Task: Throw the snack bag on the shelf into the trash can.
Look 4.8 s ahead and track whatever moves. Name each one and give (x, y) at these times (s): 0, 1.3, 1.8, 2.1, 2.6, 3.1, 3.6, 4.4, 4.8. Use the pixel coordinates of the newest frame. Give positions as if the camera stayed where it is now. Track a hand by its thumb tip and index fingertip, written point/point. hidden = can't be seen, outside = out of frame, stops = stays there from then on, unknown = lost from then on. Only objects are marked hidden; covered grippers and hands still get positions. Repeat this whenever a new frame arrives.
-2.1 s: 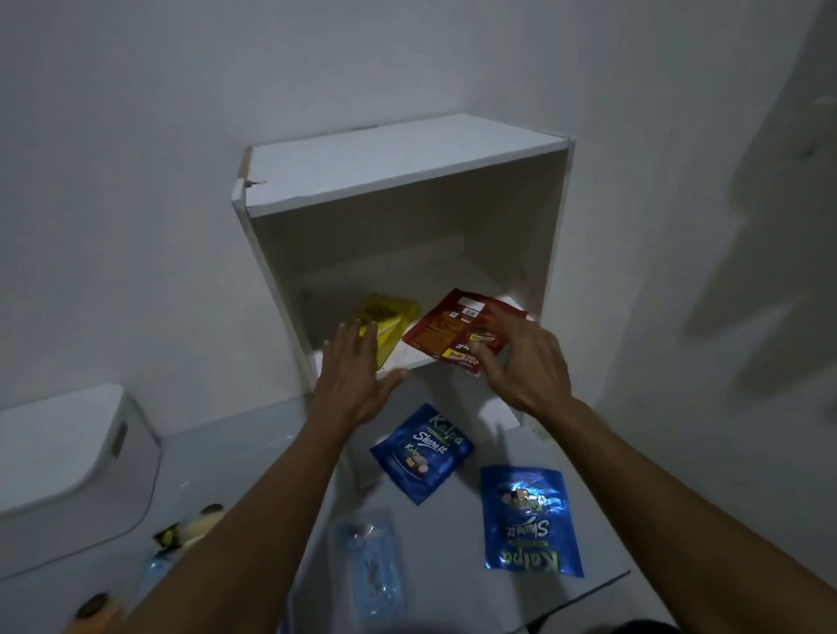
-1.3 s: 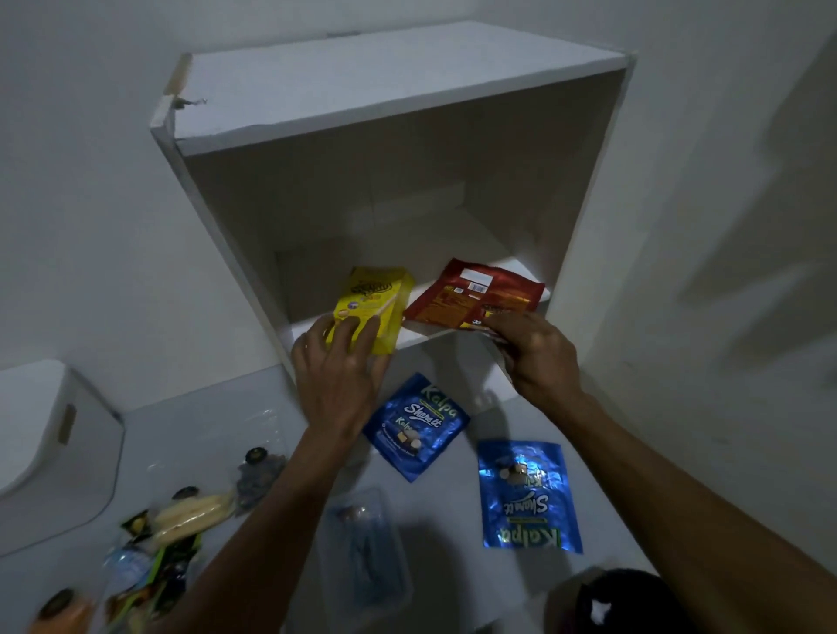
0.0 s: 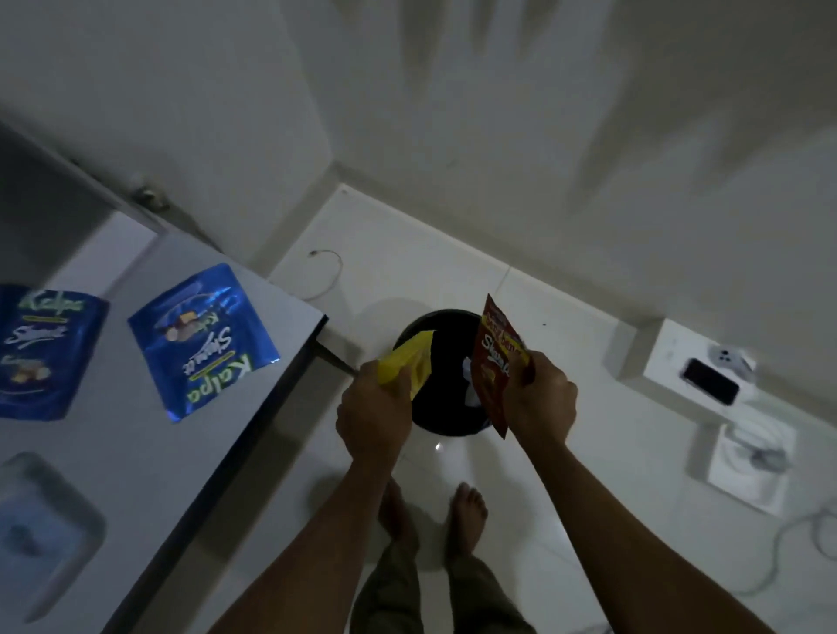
yellow snack package: (409, 362) (419, 379) stops
red snack pouch: (497, 363) (447, 391) stops
blue Kalpa snack pouch: (42, 353) (42, 353) (42, 353) (42, 353) (40, 345) (49, 350) (21, 345) (311, 252) (436, 327)
blue Kalpa snack pouch: (203, 340) (203, 340) (203, 340) (203, 340) (195, 342) (208, 347) (176, 351) (465, 217) (511, 321)
left hand: (406, 364)/(384, 378) (197, 380)/(149, 364) outside outside outside (5, 385)/outside outside (246, 259)/(250, 273) (410, 325)/(406, 341)
right hand: (525, 354)/(519, 363) (368, 264)/(385, 240) (144, 334)/(179, 291) (157, 327)/(196, 286) (155, 316)/(161, 268) (172, 326)/(184, 289) (166, 298)/(189, 301) (502, 184)/(501, 214) (536, 304)/(530, 323)

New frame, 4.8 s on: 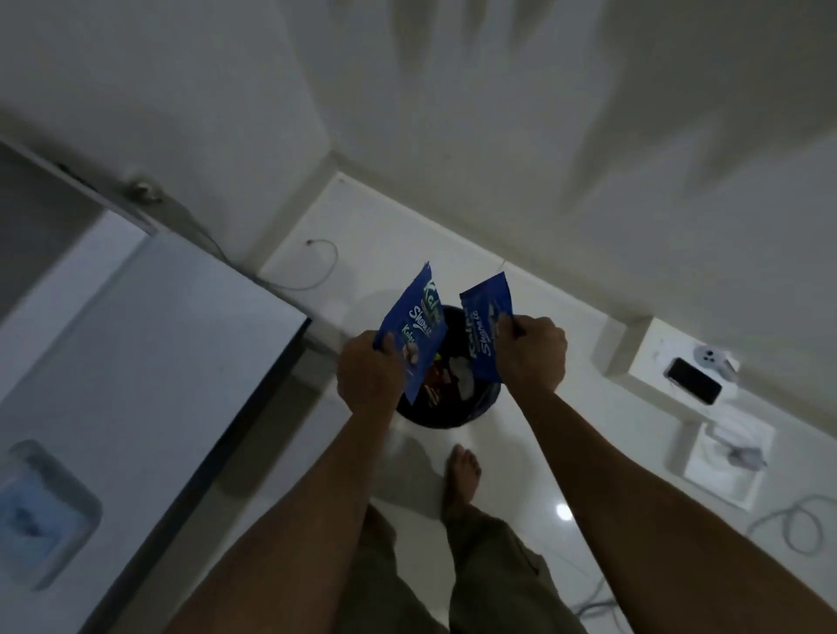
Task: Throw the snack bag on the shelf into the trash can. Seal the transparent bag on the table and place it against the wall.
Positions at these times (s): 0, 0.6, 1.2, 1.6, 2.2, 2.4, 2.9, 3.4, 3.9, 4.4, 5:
left hand: (386, 331)/(383, 345) (394, 324)/(375, 335) (188, 365)/(162, 351) outside outside outside outside outside unknown
right hand: (508, 313)/(503, 331) (474, 295)/(485, 292) (301, 281)/(329, 256) outside outside outside outside outside unknown

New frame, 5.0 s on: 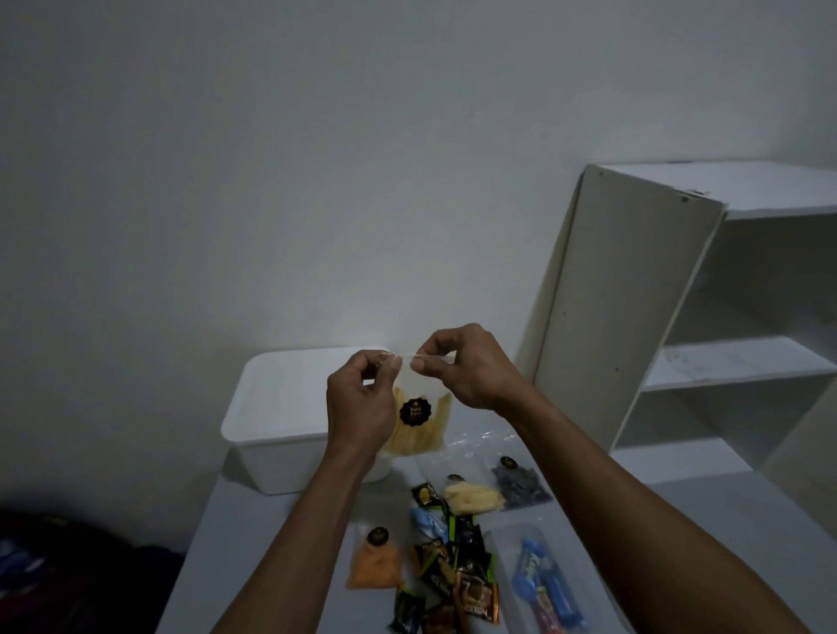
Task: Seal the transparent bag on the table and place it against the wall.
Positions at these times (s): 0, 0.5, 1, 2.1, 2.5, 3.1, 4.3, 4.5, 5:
clear bag of thin yellow sticks: (417, 412) (422, 412) (435, 411) (424, 408) (422, 420) (423, 422) (435, 468) (439, 466) (482, 441)
left hand: (394, 356)/(398, 363) (402, 355)/(407, 357) (412, 356)/(416, 357) (408, 353)/(412, 355) (408, 354)/(423, 365) (405, 376)/(413, 385) (428, 410)/(429, 420) (418, 400)/(408, 408) (457, 400)/(455, 400)
right hand: (413, 357)/(417, 363) (423, 356)/(432, 361) (446, 360)/(458, 366) (433, 349)/(436, 364) (431, 360)/(435, 375) (425, 384)/(427, 402) (436, 438)/(441, 437) (464, 429)/(463, 436) (506, 404)/(506, 408)

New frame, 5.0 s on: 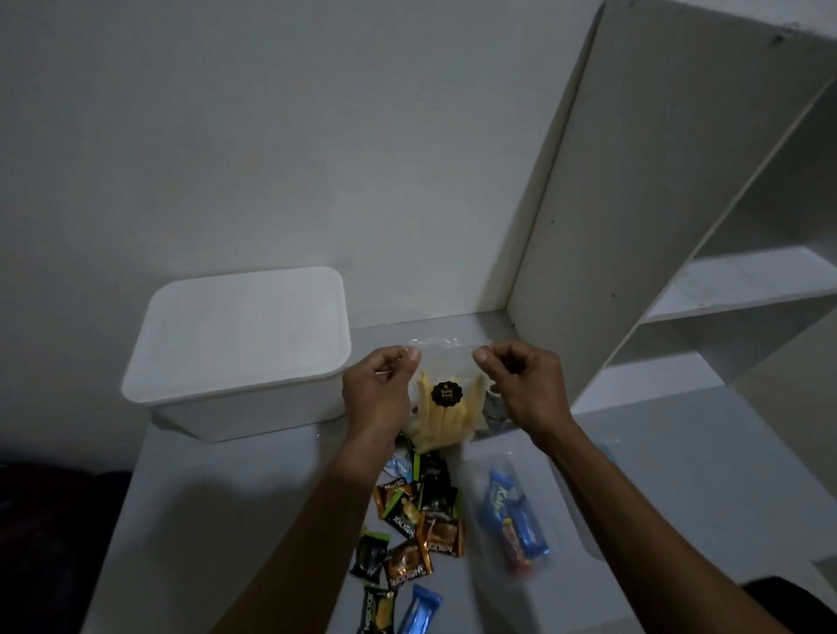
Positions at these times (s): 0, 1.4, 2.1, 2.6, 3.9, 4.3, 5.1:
clear bag of thin yellow sticks: (447, 396) (406, 308) stops
clear bag of orange snacks: (331, 523) (331, 523) (331, 523) (332, 489) (388, 496) (453, 462) (490, 415)
left hand: (416, 349)/(414, 348) (394, 290)/(385, 296) (297, 481)/(294, 484) (317, 497)/(292, 488) (347, 436)/(351, 434) (420, 400)/(427, 409) (446, 355)/(455, 361)
right hand: (477, 352)/(478, 356) (425, 297)/(434, 297) (404, 477)/(405, 473) (359, 488)/(369, 467) (418, 441)/(418, 447) (440, 405)/(445, 397) (480, 349)/(485, 353)

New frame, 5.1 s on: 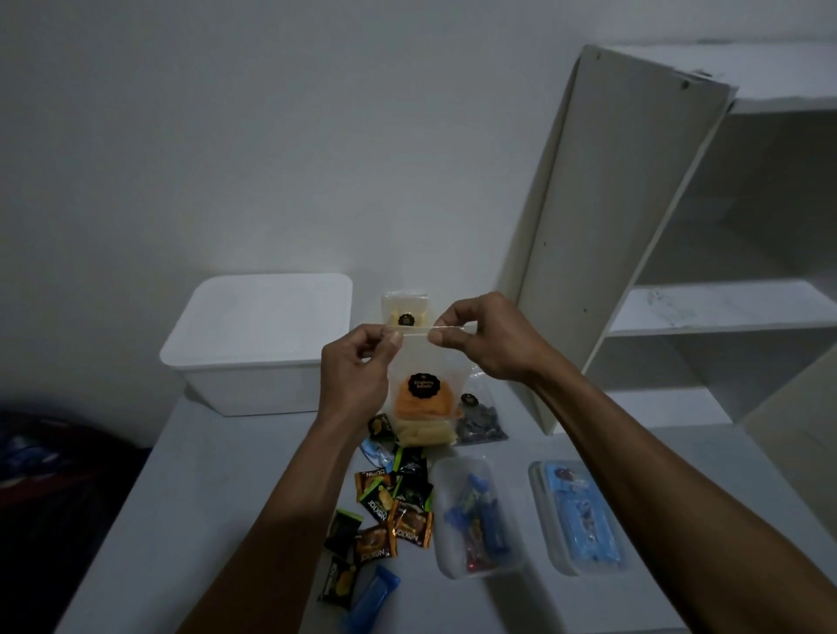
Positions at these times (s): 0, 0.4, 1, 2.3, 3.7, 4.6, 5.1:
clear bag of orange snacks: (424, 382) (418, 383) (426, 375) (420, 384) (381, 415) (467, 315) (472, 317)
left hand: (399, 334)/(404, 337) (407, 333)/(409, 333) (399, 321)/(403, 327) (405, 338)/(416, 355) (362, 360)/(363, 363) (446, 294)/(448, 296) (454, 296)/(452, 298)
right hand: (428, 331)/(435, 336) (437, 332)/(445, 338) (463, 320)/(464, 333) (423, 345)/(426, 364) (423, 374)/(424, 376) (492, 292)/(492, 297) (493, 299)/(493, 301)

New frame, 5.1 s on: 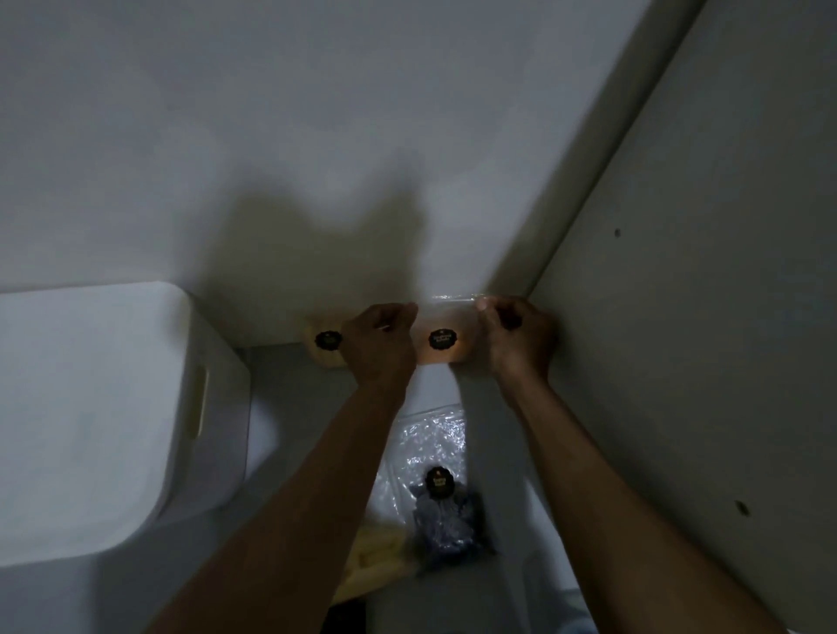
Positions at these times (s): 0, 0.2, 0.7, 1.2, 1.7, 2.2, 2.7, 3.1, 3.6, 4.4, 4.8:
clear bag of orange snacks: (445, 335) (444, 331) (445, 316) stops
clear bag of thick pale sticks: (375, 543) (375, 543) (375, 543) (349, 521) (308, 607) outside hidden hidden hidden hidden hidden
left hand: (410, 304)/(407, 307) (413, 298)/(406, 304) (314, 436)/(293, 435) (309, 496)/(311, 506) (248, 581)/(252, 575) unknown
right hand: (484, 304)/(483, 308) (484, 302)/(488, 303) (394, 442)/(395, 431) (360, 488)/(377, 461) (344, 505)/(347, 499) unknown

